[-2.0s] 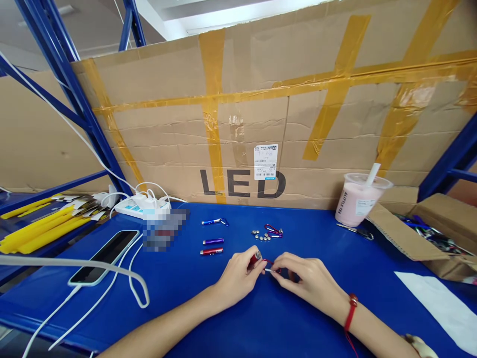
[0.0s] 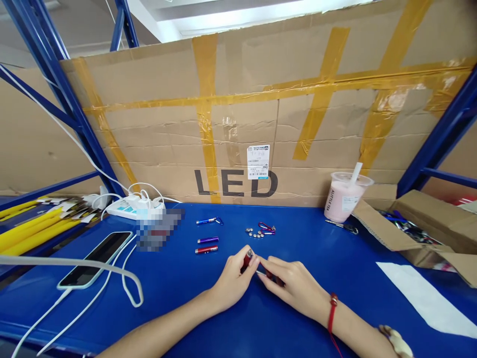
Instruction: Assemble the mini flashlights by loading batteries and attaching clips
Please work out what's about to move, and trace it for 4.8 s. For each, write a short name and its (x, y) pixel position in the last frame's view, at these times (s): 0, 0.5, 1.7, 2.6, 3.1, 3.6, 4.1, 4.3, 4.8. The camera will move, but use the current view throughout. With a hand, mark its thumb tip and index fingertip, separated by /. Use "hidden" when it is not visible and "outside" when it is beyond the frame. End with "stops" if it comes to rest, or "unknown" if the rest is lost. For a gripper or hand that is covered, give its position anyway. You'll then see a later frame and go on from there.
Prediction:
red mini flashlight body: (247, 259) (246, 255) (261, 263) (254, 253) (256, 257) (257, 254) (248, 262) (235, 246) (209, 226)
red carabiner clip with end cap: (268, 275) (261, 269) (265, 253) (265, 252) (267, 257) (266, 254) (264, 258) (248, 248) hidden
left hand: (261, 257)/(249, 269) (259, 252)/(249, 265) (267, 265)/(266, 276) (259, 255)/(265, 250) (262, 258)/(265, 265) (259, 254)/(265, 259) (261, 256)/(256, 265) (249, 239)/(248, 247) (215, 222)/(216, 225)
right hand: (260, 275)/(257, 273) (262, 271)/(252, 260) (274, 260)/(260, 244) (272, 253)/(259, 243) (271, 248)/(261, 248) (269, 246)/(259, 247) (266, 250)/(257, 250) (265, 251)/(256, 249) (269, 250)/(259, 247)

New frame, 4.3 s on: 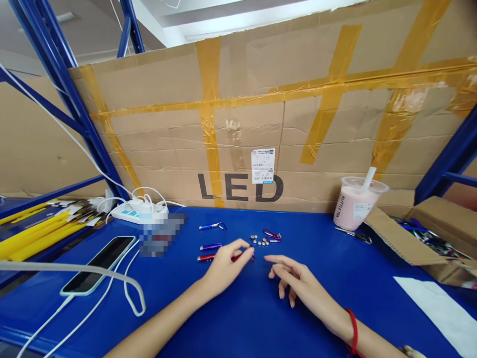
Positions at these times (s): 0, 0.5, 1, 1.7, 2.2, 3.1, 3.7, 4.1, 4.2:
red mini flashlight body: (238, 257) (211, 232) hidden hidden hidden hidden (177, 249) hidden hidden
red carabiner clip with end cap: (252, 258) hidden hidden (222, 233) hidden hidden (228, 232) stops
left hand: (253, 249)/(252, 257) (217, 228)/(219, 231) (217, 229)/(223, 231) (220, 233)/(225, 233) (209, 233)/(219, 228) (214, 235)/(224, 231) (212, 231)/(221, 228) (211, 230)/(210, 233) (208, 227)/(208, 230)
right hand: (271, 263)/(260, 258) (274, 262)/(264, 257) (275, 262)/(265, 258) (273, 265)/(263, 261) (273, 266)/(263, 263) (269, 276)/(261, 271) (276, 262)/(269, 262) (273, 265)/(266, 268) (273, 265)/(266, 268)

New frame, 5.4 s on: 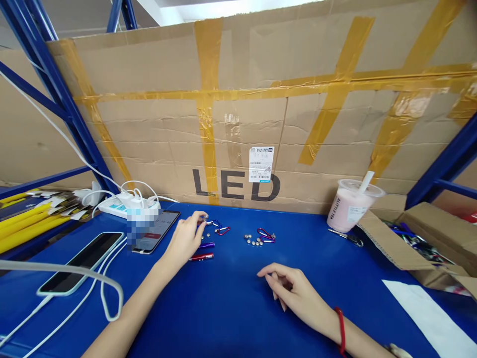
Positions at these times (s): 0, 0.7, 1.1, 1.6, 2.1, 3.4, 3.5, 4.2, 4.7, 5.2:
red mini flashlight body: (200, 223) (214, 234) (224, 240) (241, 265) (248, 271) (250, 281) (253, 285) (250, 277) hidden hidden
red carabiner clip with end cap: (223, 231) (223, 230) (240, 248) (263, 269) (263, 276) (263, 270) (266, 264) stops
left hand: (205, 221)/(207, 218) (218, 232)/(219, 231) (238, 239)/(228, 241) (266, 265)/(244, 265) (265, 266)/(251, 274) (273, 283)/(256, 281) (276, 289)/(257, 284) (269, 272)/(253, 276) (197, 229)/(196, 226) (196, 235)/(200, 233)
right hand: (264, 274)/(257, 279) (269, 275)/(260, 276) (267, 273)/(264, 259) (267, 268)/(261, 285) (266, 273)/(255, 263) (271, 274)/(256, 266) (272, 270)/(258, 258) (268, 274)/(264, 277) (264, 286)/(260, 291) (265, 286)/(261, 289)

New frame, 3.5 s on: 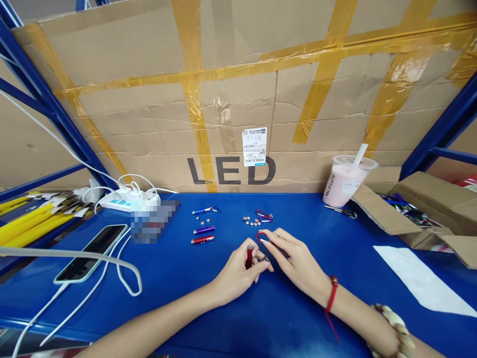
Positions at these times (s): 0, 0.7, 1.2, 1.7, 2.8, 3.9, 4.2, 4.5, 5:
red mini flashlight body: (249, 257) (246, 249) hidden hidden (222, 228) (250, 260) (250, 262) (253, 266) (259, 244)
silver button battery: (198, 219) (198, 219) (197, 219) (197, 219) hidden (255, 259) hidden hidden hidden
left hand: (271, 259)/(254, 257) (263, 244)/(250, 250) (196, 215)/(194, 212) (196, 221)/(199, 219) (244, 232)/(224, 227) (274, 279)/(260, 267) (271, 279)/(258, 268) (271, 285)/(263, 273) (252, 243)/(252, 233)
right hand: (267, 244)/(254, 235) (262, 247)/(260, 251) (261, 259)/(258, 264) (262, 259)/(259, 262) (265, 248)/(257, 241) (263, 255)/(257, 252) (260, 259)/(252, 258) (256, 265)/(254, 271) (270, 244)/(267, 246)

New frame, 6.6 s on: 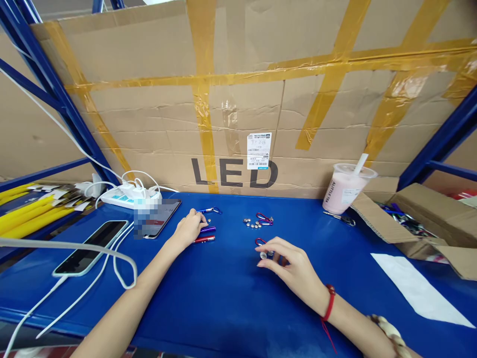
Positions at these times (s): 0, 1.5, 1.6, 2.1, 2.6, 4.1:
silver button battery: (211, 220) (211, 220) (211, 220) (211, 220) hidden (252, 241)
left hand: (207, 222)/(205, 224) (257, 252)/(259, 251) (258, 253)/(260, 250) (257, 258)/(253, 260) (225, 215)/(226, 217) (253, 240)/(250, 241)

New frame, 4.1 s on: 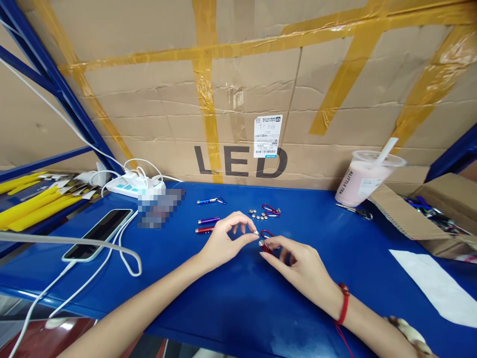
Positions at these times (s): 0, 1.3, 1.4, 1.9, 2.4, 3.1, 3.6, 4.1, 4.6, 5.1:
red mini flashlight body: (265, 249) (270, 244) (270, 245) (272, 244) (265, 235) (259, 249) (253, 245) (259, 244) (259, 251) (261, 253)
left hand: (258, 233)/(255, 233) (264, 239)/(266, 236) (265, 240)/(267, 237) (269, 246)/(269, 230) (264, 237)/(268, 230) (264, 235)/(260, 239) (269, 242)/(267, 243) (270, 246)/(272, 250) (271, 254)/(274, 257) (268, 255)/(269, 262)
right hand: (265, 254)/(263, 248) (268, 248)/(266, 242) (268, 248)/(267, 242) (267, 251)/(265, 243) (269, 251)/(266, 239) (273, 246)/(272, 249) (273, 242)/(271, 243) (278, 240)/(275, 239) (271, 252)/(273, 255) (268, 253)/(274, 259)

